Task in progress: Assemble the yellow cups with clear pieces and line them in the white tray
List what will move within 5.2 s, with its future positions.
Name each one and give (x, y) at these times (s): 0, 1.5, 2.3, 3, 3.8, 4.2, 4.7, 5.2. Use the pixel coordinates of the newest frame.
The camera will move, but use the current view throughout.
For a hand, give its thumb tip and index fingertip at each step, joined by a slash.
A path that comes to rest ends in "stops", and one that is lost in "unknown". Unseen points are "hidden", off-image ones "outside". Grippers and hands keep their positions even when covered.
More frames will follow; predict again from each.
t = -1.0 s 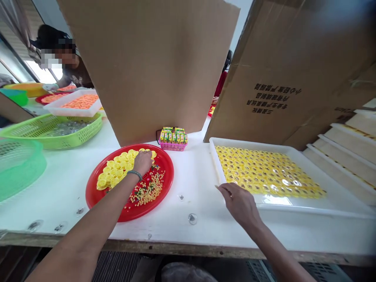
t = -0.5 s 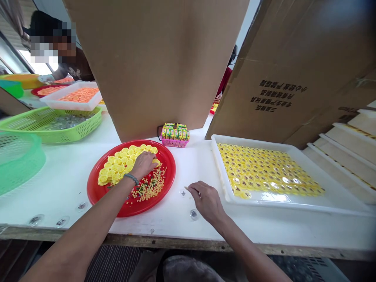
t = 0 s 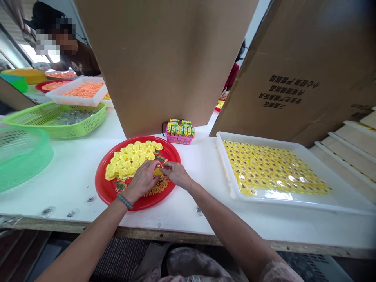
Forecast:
yellow plastic cup: (157, 172) (149, 178) (151, 177) (173, 191) (174, 204) (176, 203) (180, 207) (177, 206)
clear round piece: (190, 190) (190, 190) (190, 190) (190, 190) (192, 189) (190, 203) (193, 210) (192, 212)
left hand: (159, 173)/(160, 164) (149, 175)/(147, 174) (150, 175)/(148, 173) (170, 185)/(170, 183) (174, 199)/(175, 197) (177, 203)/(179, 194) (187, 214)/(184, 195) (184, 212)/(181, 195)
right hand: (160, 170)/(159, 168) (158, 176)/(157, 175) (161, 174)/(157, 172) (195, 190)/(191, 189) (192, 189)/(188, 187) (192, 200)/(191, 192) (195, 206)/(193, 197) (195, 207)/(193, 197)

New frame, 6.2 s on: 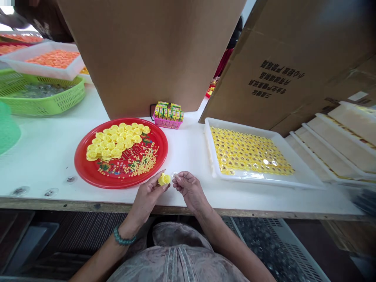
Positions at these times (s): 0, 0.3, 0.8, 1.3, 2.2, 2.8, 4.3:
yellow plastic cup: (164, 179) (167, 180) (164, 183) (172, 200) (162, 187) (172, 189) hidden
left hand: (169, 184)/(168, 171) (169, 183)/(167, 171) (170, 185)/(169, 180) (178, 203)/(172, 185) (165, 182)/(164, 179) (171, 185)/(168, 173) (145, 163)/(152, 156)
right hand: (178, 177)/(179, 177) (173, 179)/(174, 181) (170, 183)/(173, 186) (171, 201)/(171, 199) (172, 165)/(166, 165) (171, 190)/(168, 183) unknown

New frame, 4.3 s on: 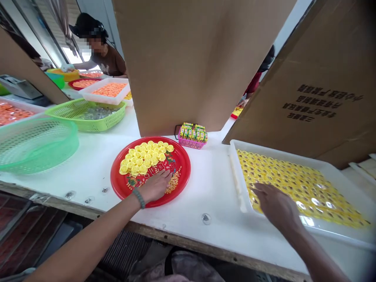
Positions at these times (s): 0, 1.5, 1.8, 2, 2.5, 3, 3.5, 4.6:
yellow plastic cup: hidden (165, 165) (164, 168) (160, 175) (158, 180) (158, 182) (158, 182) (161, 181)
left hand: (168, 183)/(175, 176) (143, 188)/(146, 181) (147, 187)/(151, 180) (148, 178)/(149, 174) (157, 177)/(158, 175) (158, 176)/(158, 177) (159, 177)/(159, 176) (160, 181)/(162, 176)

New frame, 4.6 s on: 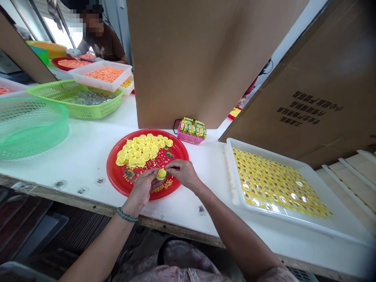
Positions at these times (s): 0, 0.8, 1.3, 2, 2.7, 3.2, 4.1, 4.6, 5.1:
yellow plastic cup: (161, 174) (187, 198) (190, 202) (187, 199) (192, 199) (193, 199) (198, 201) stops
clear round piece: hidden hidden (210, 214) (204, 205) (197, 198) (195, 197) hidden hidden hidden
left hand: (160, 173)/(161, 169) (187, 195)/(186, 193) (189, 197)/(189, 195) (188, 197)/(186, 194) (192, 197)/(192, 195) (196, 200)/(194, 196) (201, 204)/(198, 197) stops
right hand: (169, 169)/(164, 169) (202, 210)/(199, 207) (216, 209)/(213, 203) (206, 205)/(206, 197) (200, 200)/(196, 196) (198, 196)/(191, 190) (201, 207)/(200, 199) (202, 210)/(204, 202) (203, 210)/(203, 200)

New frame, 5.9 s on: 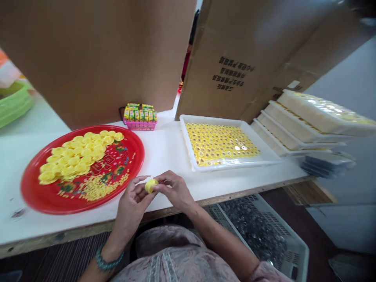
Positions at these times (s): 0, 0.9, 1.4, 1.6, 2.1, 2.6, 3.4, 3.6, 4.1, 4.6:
yellow plastic cup: (151, 186) (233, 160) (220, 163) hidden hidden hidden hidden hidden hidden hidden
right hand: (154, 186)/(154, 183) (230, 158)/(233, 161) (225, 166)/(225, 161) (219, 165)/(223, 161) (220, 162)/(224, 158) (222, 163)/(219, 168) (218, 161)/(215, 166) (226, 162)/(223, 166) (230, 161)/(230, 164) (225, 160)/(221, 163)

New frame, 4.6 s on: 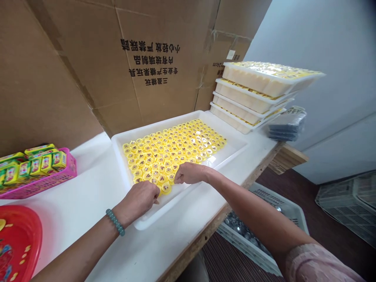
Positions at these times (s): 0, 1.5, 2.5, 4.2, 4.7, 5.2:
left hand: (154, 199)/(152, 203) (170, 194)/(167, 199) (136, 198)/(139, 194) unknown
right hand: (182, 181)/(180, 187) (193, 174)/(186, 175) (175, 187)/(172, 194) (184, 178)/(180, 183) (174, 217)/(166, 220) (158, 202)/(152, 206)

